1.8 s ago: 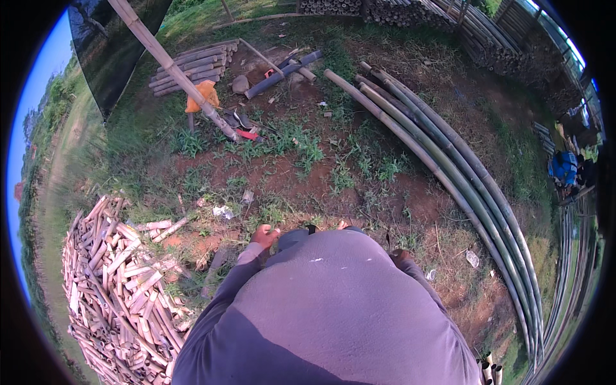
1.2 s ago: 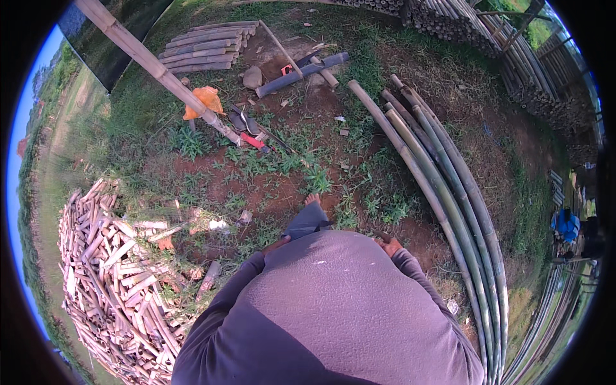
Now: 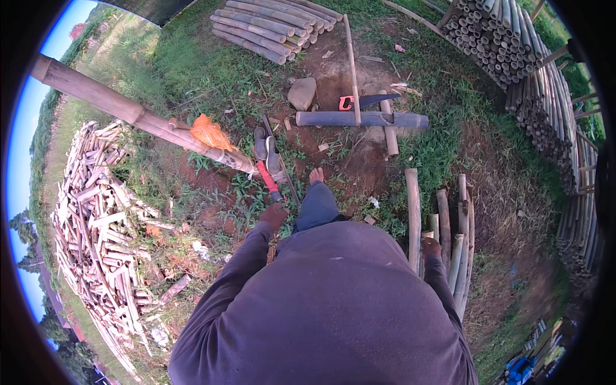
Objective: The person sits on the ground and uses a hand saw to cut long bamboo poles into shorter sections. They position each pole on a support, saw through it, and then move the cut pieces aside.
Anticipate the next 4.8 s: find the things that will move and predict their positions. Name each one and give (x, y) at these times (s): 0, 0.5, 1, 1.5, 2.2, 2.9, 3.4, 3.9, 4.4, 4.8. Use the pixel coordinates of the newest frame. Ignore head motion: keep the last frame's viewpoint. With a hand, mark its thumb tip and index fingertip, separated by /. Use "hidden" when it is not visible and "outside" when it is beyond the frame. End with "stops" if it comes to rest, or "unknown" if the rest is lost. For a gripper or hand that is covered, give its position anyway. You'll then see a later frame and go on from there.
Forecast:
long green bamboo pole: (453, 268) (453, 268) (453, 268) (453, 268) (453, 268) (453, 268) (453, 268) (472, 272) (448, 298) (413, 284)
left hand: (287, 211)/(282, 208) (261, 140)/(256, 137) (304, 97)/(302, 96) (340, 53)/(337, 53) (356, 35)/(359, 41) (362, 48)/(363, 49) (379, 104)/(377, 100) (391, 128)/(389, 123) (393, 125)/(392, 120) (389, 105)/(390, 105)
right hand: (423, 237)/(426, 238) (375, 175)/(379, 174) (377, 172)/(379, 179) (410, 116)/(411, 121) (320, 93)/(318, 96) (350, 96)/(348, 99) (450, 215)/(442, 217) (458, 247)/(452, 246) (430, 262)/(431, 258) (380, 219)/(378, 218)

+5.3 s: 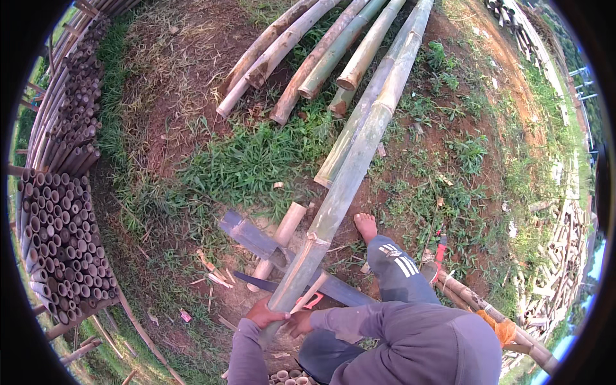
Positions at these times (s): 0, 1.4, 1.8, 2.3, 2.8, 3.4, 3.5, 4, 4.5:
long green bamboo pole: (354, 164) (271, 256) (274, 273) stops
thin pale bamboo measuring stick: (300, 303) (275, 326) (275, 326) (271, 325) (246, 342) (245, 335) (241, 335) (243, 316) (238, 313)
hand saw with orange handle: (274, 288) (274, 288) (274, 288) (274, 288) (274, 288) (274, 288) (274, 288) (274, 288) (285, 281)
left hand: (291, 316)/(287, 300) (219, 381)/outside (254, 331)/(239, 336) (280, 322)/(275, 318) (263, 330)/(253, 329) (254, 331)/(244, 330) (251, 328)/(240, 326) (256, 301)/(246, 296) (249, 295)/(240, 291)
right hand: (289, 338)/(280, 324) (257, 354)/(250, 343) (329, 286)/(328, 273) (317, 290)/(305, 283) (298, 288)/(283, 295) (280, 286)/(265, 289) (275, 285)/(261, 286) (273, 293)/(262, 293) (315, 303)/(307, 299)

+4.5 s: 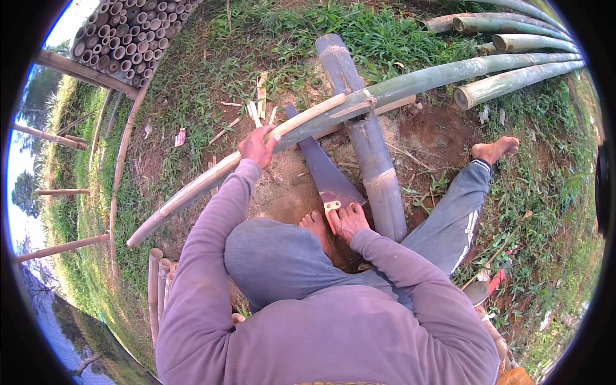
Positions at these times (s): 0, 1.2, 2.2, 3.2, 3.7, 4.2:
long green bamboo pole: (351, 106) (351, 106) (351, 106) (334, 113) stops
thin pale bamboo measuring stick: (241, 156) (247, 156) (247, 198) (236, 232) stops
hand saw with orange handle: (325, 175) (375, 140) (361, 114) (348, 121) (348, 126) (348, 119)
left hand: (278, 140)/(272, 129) (279, 143)/(272, 132) (286, 191)/(282, 173) (253, 164)/(248, 143) (255, 166)/(250, 143) (257, 167)/(252, 144)
right hand: (339, 227)/(334, 213) (396, 189)/(407, 169) (375, 151)/(384, 132) (360, 160)/(372, 139) (357, 165)/(371, 146) (354, 150)/(366, 133)

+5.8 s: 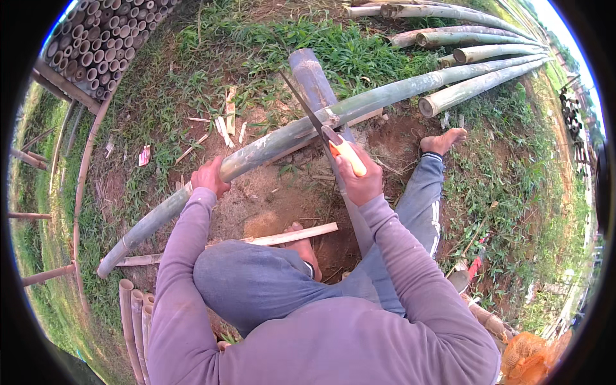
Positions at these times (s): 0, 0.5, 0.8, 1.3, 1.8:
long green bamboo pole: (313, 123) (344, 103) (309, 120) (308, 122) (300, 127)
hand saw with orange handle: (324, 133) (322, 140) (320, 114) (328, 131) (347, 169)
right hand: (338, 159)/(347, 143) (329, 168)/(341, 147) (334, 135)/(346, 122) (351, 169)/(360, 164) (367, 202)/(374, 195)

